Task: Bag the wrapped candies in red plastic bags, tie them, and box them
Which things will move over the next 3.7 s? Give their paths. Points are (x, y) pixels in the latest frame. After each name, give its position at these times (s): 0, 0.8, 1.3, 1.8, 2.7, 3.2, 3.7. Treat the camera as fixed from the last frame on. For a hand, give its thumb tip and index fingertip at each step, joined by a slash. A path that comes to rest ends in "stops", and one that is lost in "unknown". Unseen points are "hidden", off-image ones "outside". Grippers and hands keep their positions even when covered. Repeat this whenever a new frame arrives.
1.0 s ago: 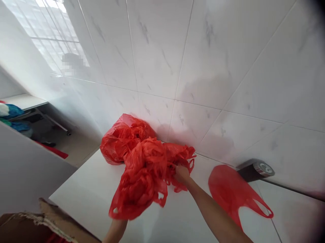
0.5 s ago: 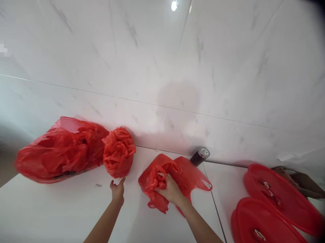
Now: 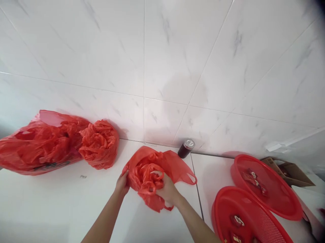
small bundle of red plastic bags: (147, 177) (133, 152) (133, 150) (135, 160) (140, 158) (135, 156) (135, 156)
red plastic bag: hidden hidden hidden hidden (166, 201) (168, 181) (134, 217)
left hand: (130, 171)/(130, 168) (121, 204)/(120, 200) (132, 163)/(119, 152) (130, 178)/(126, 160) (142, 166)/(138, 151) (141, 164)/(136, 148) (140, 206)/(137, 210)

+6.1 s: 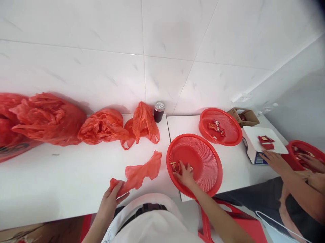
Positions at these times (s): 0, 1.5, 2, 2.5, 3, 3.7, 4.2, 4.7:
red plastic bag: (138, 175) (127, 183) (120, 174) (120, 170) (121, 176) (107, 174) (102, 181) (96, 181)
red plastic basket: (194, 165) (194, 165) (194, 165) (187, 153) (185, 150) stops
handful of wrapped candies: (181, 168) (121, 186) (114, 171) (112, 169) (115, 172) (98, 168) (93, 182) hidden
left hand: (122, 181)/(124, 184) (99, 190)/(111, 186) (88, 189)/(99, 189) (94, 180)/(99, 185) (82, 195)/(89, 199) (52, 189)/(66, 187) (39, 188)/(53, 189) (89, 170)/(93, 179)
right hand: (175, 172)/(181, 161) (128, 195)/(123, 193) (130, 165)/(132, 158) (172, 167)/(172, 158) (137, 166)/(137, 164) (126, 164)/(137, 161) (115, 161)/(120, 158) (77, 174)/(71, 163)

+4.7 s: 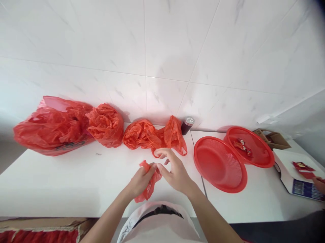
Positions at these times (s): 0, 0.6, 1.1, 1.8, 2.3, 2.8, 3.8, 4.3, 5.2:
red plastic bag: (148, 181) (151, 182) (145, 192) (141, 199) (133, 196) hidden hidden (43, 194) (43, 194)
red plastic bag: (175, 134) (175, 134) (175, 134) (175, 134) (175, 134) (175, 134) (175, 134) (173, 149) (179, 192)
handful of wrapped candies: (243, 147) (243, 147) (243, 147) (243, 147) (243, 147) (243, 147) (243, 147) (243, 147) (213, 165)
left hand: (156, 168)/(157, 177) (147, 182)/(152, 183) (139, 186)/(147, 183) (121, 199)/(126, 200) (128, 188)/(131, 187) unknown
right hand: (157, 169)/(153, 159) (156, 168)/(149, 167) (163, 175)/(163, 183) (166, 179)/(165, 185) (163, 174)/(162, 175) (191, 184)/(189, 186) (195, 164)/(198, 159) (170, 157)/(167, 156) unknown

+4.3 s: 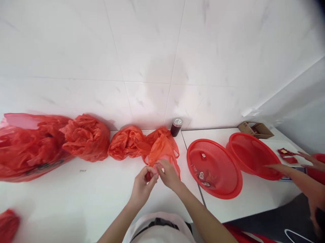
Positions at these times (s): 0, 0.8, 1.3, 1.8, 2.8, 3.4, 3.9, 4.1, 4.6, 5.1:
red plastic bag: (162, 154) (171, 201) (183, 204) (184, 201) (186, 201) (176, 196) (170, 204) (170, 204) (164, 210) (138, 220)
handful of wrapped candies: (204, 178) (200, 173) (198, 171) (202, 177) (189, 186) (177, 195) (168, 202) (167, 201) (161, 211) (122, 232)
wrapped candy: hidden hidden hidden hidden (227, 187) (227, 187) (213, 180) (199, 179) hidden hidden
left hand: (156, 173)/(155, 175) (147, 193)/(145, 185) (167, 195)/(159, 187) (168, 195)/(159, 189) (168, 197)/(159, 190) (168, 194)/(160, 186) (153, 212)/(140, 197) (150, 215)/(144, 210) (136, 214)/(134, 225) (119, 226)/(124, 220)

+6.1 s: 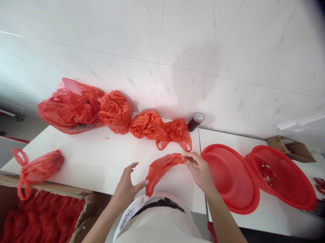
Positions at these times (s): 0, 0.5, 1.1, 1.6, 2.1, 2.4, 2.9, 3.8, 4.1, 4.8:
red plastic bag: (162, 168) (167, 167) (161, 173) (157, 185) (154, 183) (154, 176) (148, 179) (143, 169) (124, 167) (72, 164)
left hand: (146, 178)/(137, 164) (149, 177)/(150, 182) (140, 194)/(139, 196) (166, 186)/(167, 175) (158, 174)/(161, 183) (149, 181)/(157, 182) (141, 177)/(144, 181) (134, 173)/(136, 172) unknown
right hand: (185, 159)/(182, 157) (189, 159)/(186, 157) (191, 164)/(189, 161) (166, 177)/(160, 174) (162, 184)/(165, 185) (159, 169)/(153, 166) (167, 170)/(171, 178) (170, 165)/(170, 168) (175, 169)/(175, 173) (180, 131)/(180, 130)

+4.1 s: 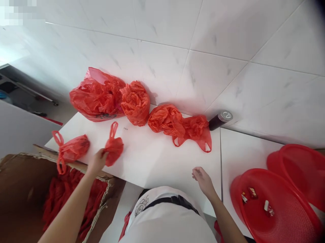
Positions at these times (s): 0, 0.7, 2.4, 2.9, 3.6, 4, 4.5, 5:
red plastic bag: (141, 159) (96, 150) stops
red plastic bag: (197, 128) (199, 125) (190, 174) (186, 185) (187, 182) (194, 177) (199, 177) (181, 178)
handful of wrapped candies: (257, 200) (257, 200) (257, 200) (257, 200) (229, 171) (224, 174) (239, 177) (182, 173)
right hand: (194, 170)/(194, 173) (202, 129)/(201, 128) (199, 180)/(196, 177) (233, 194)/(235, 188) (229, 165)/(246, 171) (219, 173)/(221, 168) (243, 169)/(234, 165) (193, 171)/(194, 161)

